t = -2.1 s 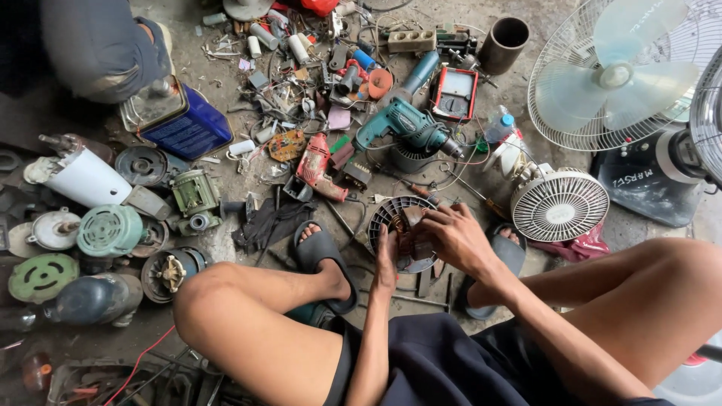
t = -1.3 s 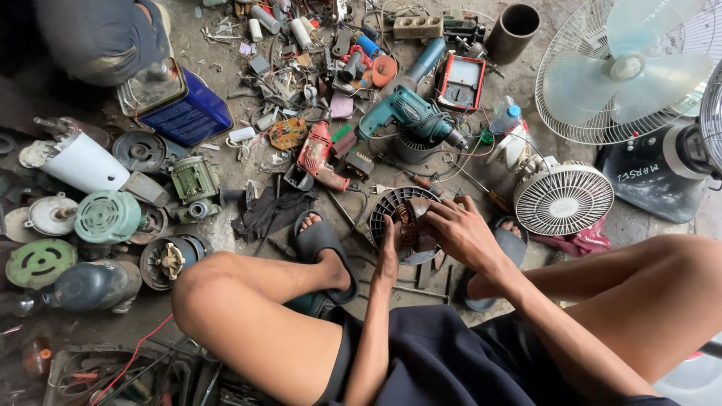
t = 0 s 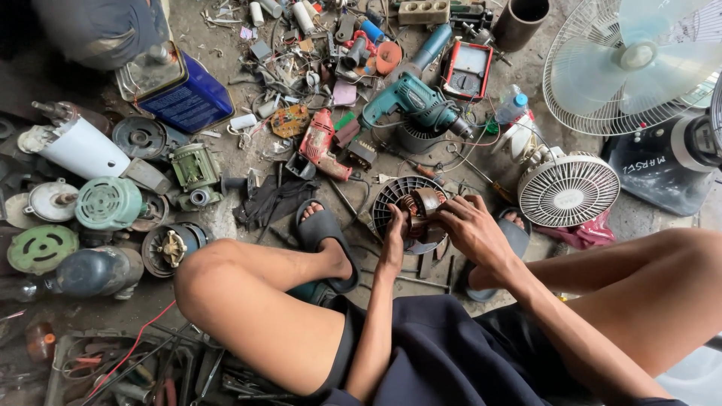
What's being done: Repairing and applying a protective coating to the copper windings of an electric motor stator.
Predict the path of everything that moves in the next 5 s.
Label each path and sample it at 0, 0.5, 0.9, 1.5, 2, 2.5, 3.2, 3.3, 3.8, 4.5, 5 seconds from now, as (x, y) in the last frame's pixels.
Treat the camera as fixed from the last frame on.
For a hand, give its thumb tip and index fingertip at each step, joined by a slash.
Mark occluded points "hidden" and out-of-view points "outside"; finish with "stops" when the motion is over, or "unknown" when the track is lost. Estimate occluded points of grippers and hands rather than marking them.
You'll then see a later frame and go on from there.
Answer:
flat brown scraper strip: hidden hidden hidden hidden hidden hidden hidden (444, 203) (445, 204) (427, 215) hidden
left hand: (391, 200)/(398, 207) (414, 200)/(413, 221) (418, 203)/(427, 209) (418, 202)/(425, 207) (413, 203)/(420, 209) (413, 203)/(420, 210) (411, 202)/(418, 210) (411, 202)/(419, 205) (412, 202)/(419, 207) (409, 203)/(417, 212) (410, 203)/(416, 212)
right hand: (431, 221)/(438, 220) (446, 226)/(429, 214) (440, 219)/(430, 214) (435, 219)/(426, 214) (439, 215)/(432, 209) (442, 212)/(431, 208) (439, 211)/(429, 208) (441, 204)/(431, 203) stops

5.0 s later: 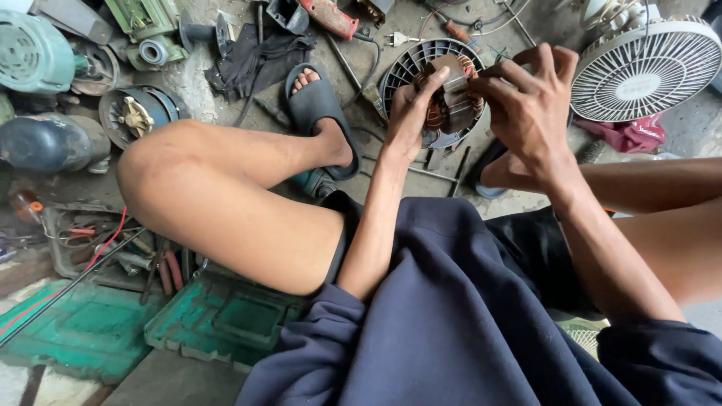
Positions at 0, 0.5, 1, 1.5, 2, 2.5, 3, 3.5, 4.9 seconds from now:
flat brown scraper strip: hidden hidden hidden hidden (569, 36) (563, 29) (549, 18) (518, 43) (523, 56)
left hand: (442, 76)/(447, 89) (447, 77)/(451, 92) (443, 76)/(452, 86) (443, 78)/(450, 90) (446, 76)/(450, 90) (467, 125)/(465, 97) (473, 127)/(464, 94) (473, 99)/(465, 96) (466, 144)/(452, 130)
right hand: (483, 78)/(469, 80) (482, 83)/(469, 83) (466, 86)/(455, 91) (454, 106)/(443, 100) (579, 49)/(579, 43) (566, 32)/(570, 34) (542, 36)/(552, 25) (519, 48)/(531, 55) (514, 60)/(519, 50)

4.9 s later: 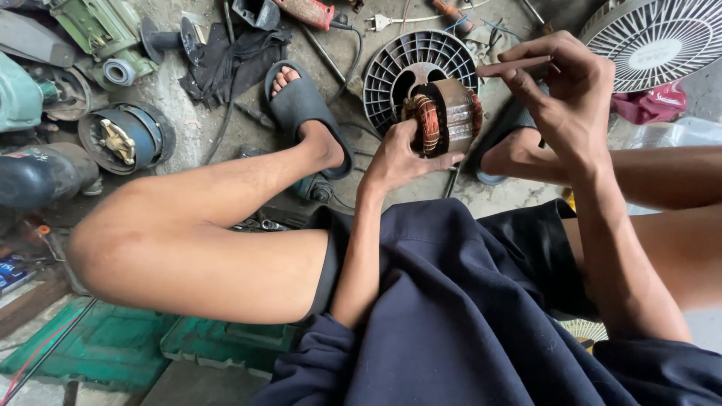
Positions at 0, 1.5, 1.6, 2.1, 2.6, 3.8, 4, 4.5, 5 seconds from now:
motor stator with copper windings: (446, 118) (269, 104) (292, 132) (362, 143) (353, 146) (461, 310) (463, 289) (416, 102) (410, 110)
flat brown scraper strip: (510, 68) (497, 47) (497, 52) (516, 51) (513, 52) (521, 46) (528, 52) (565, 34) (556, 50)
left hand: (457, 160)/(442, 142) (353, 210)/(289, 214) (364, 227)/(345, 250) (368, 236)/(377, 240) (357, 230)/(382, 242) outside/(491, 368) (490, 404)/(493, 282) (369, 90)/(393, 67) (420, 113)/(419, 109)
right hand: (499, 74)/(505, 60) (488, 61)/(482, 43) (486, 63)/(482, 48) (490, 62)/(489, 47) (490, 62)/(486, 45) (484, 89)/(484, 57) (504, 73)/(498, 49) (538, 47)/(548, 28) (552, 58)/(573, 14)

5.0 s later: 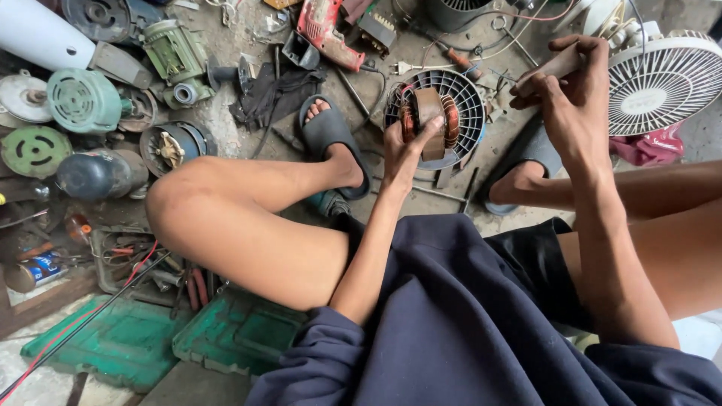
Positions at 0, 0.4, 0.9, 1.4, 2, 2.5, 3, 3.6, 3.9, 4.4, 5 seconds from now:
flat brown scraper strip: (546, 71) (552, 83) (491, 137) stops
paintbrush with red-tipped handle: hidden hidden hidden hidden hidden hidden hidden hidden hidden (458, 192) (499, 101)
left hand: (437, 123)/(436, 123) (438, 120)/(434, 129) (459, 104)/(437, 129) (461, 104)/(440, 121) (435, 107)/(438, 108) (449, 104)/(432, 123) (430, 98)/(440, 118) (413, 110)/(425, 129) (404, 100)/(421, 108) (424, 108)/(417, 133) (398, 110)/(432, 113)
right hand: (545, 80)/(560, 46) (551, 96)/(563, 78) (511, 129)/(523, 117) (510, 128)/(516, 118) (518, 128)/(525, 117) (481, 181)/(486, 178) (415, 197)/(422, 192) (380, 172)/(385, 169) (383, 172)/(388, 170) (464, 201)/(457, 191) (512, 110)/(513, 97)

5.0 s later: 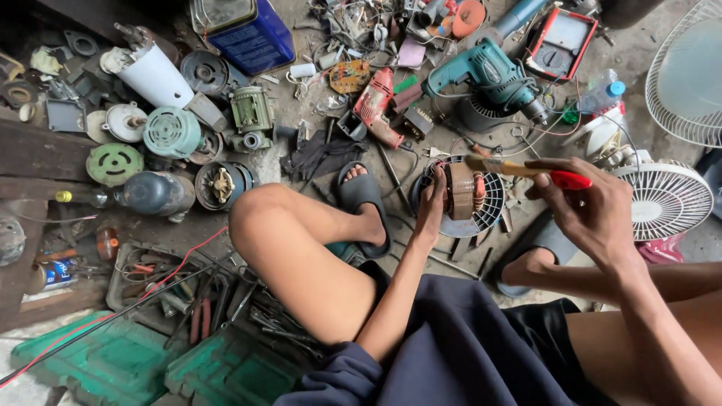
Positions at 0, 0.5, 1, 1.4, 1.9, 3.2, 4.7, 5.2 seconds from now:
paintbrush with red-tipped handle: (526, 171) (516, 195) (505, 211) (518, 197) (539, 190) (513, 212) (499, 201) (499, 206)
left hand: (438, 173)/(463, 182) (439, 174)/(443, 196) (433, 176)/(428, 164) (434, 177)/(431, 165) (435, 177)/(433, 165) (433, 178)/(431, 163) stops
right hand: (536, 178)/(537, 170) (531, 195)/(521, 191) (518, 231)/(506, 205) (530, 215)/(521, 192) (540, 191)/(545, 185) (519, 222)/(519, 207) (518, 209)/(517, 202) (526, 231)/(498, 198)

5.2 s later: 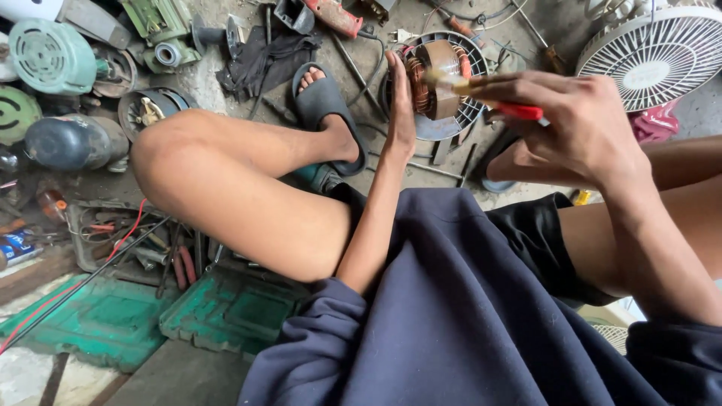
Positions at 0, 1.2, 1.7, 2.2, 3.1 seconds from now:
paintbrush with red-tipped handle: (483, 96) (496, 138) (475, 166) (489, 106) (487, 126)
right hand: (517, 122)/(481, 85) (508, 160)/(493, 129) (518, 189)/(487, 162) (489, 167)/(489, 127) (494, 166)/(483, 127)

